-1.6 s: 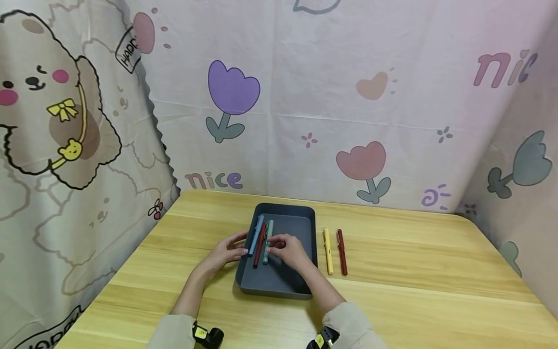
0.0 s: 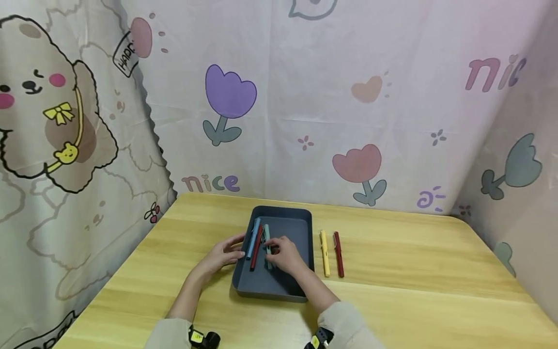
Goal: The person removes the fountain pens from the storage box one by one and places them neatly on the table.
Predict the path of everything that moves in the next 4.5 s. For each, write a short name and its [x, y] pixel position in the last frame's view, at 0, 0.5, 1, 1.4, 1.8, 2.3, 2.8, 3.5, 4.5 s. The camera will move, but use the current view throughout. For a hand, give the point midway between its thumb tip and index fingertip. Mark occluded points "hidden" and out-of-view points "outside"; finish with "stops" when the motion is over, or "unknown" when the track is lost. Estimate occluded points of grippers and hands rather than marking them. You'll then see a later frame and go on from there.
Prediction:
pale green fountain pen: [269, 246] [269, 245] [270, 244] [270, 244] [271, 244] [270, 246] [270, 244] [289, 238] [347, 243]
right hand: [259, 253] [260, 254] [261, 251] [262, 249] [263, 249] [261, 249] [261, 247] [282, 243] [342, 250]

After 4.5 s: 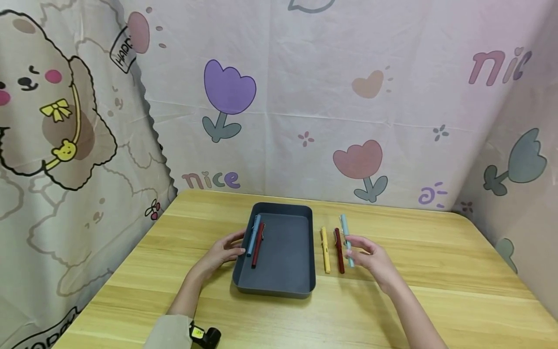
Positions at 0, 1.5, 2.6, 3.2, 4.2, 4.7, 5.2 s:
pale green fountain pen: [347, 240] [356, 251] stops
right hand: [342, 247] [351, 256] stops

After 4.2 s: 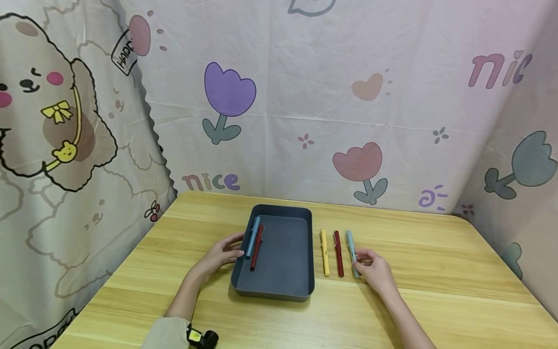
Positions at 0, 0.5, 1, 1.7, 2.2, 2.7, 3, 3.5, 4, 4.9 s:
right hand: [351, 261] [350, 261] [350, 261] [350, 254] [307, 244] [269, 244] [256, 245] [248, 252] [247, 251] [255, 253]

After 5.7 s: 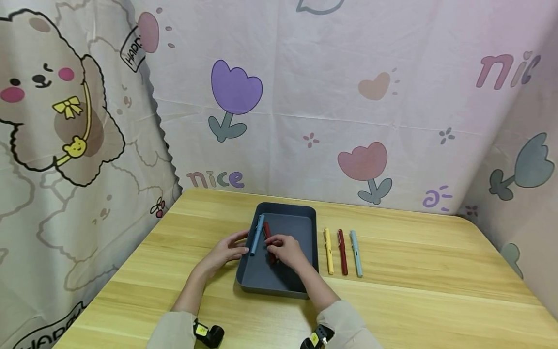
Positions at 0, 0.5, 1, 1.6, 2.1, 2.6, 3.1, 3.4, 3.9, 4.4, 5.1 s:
red fountain pen: [270, 243] [271, 242] [274, 241] [283, 239] [303, 237] [335, 237] [359, 242] [365, 244] [374, 248] [374, 253] [372, 254]
right hand: [260, 247] [261, 246] [265, 245] [276, 244] [296, 243] [328, 243] [354, 246] [360, 248] [370, 253] stops

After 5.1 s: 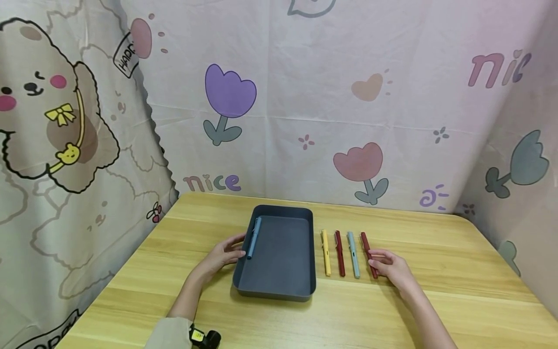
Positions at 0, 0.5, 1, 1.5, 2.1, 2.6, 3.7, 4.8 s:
right hand: [366, 258] [366, 259] [364, 261] [365, 263] [367, 262] [368, 262] [326, 240] [253, 239]

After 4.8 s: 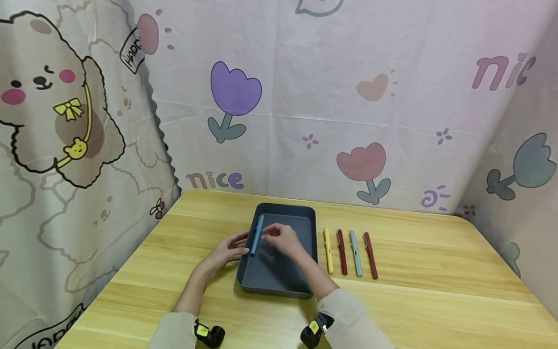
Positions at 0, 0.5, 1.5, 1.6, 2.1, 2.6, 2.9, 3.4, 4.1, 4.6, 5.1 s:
blue fountain pen: [257, 235] [257, 235] [259, 236] [259, 237] [267, 242] [267, 240] [267, 240] [269, 241] stops

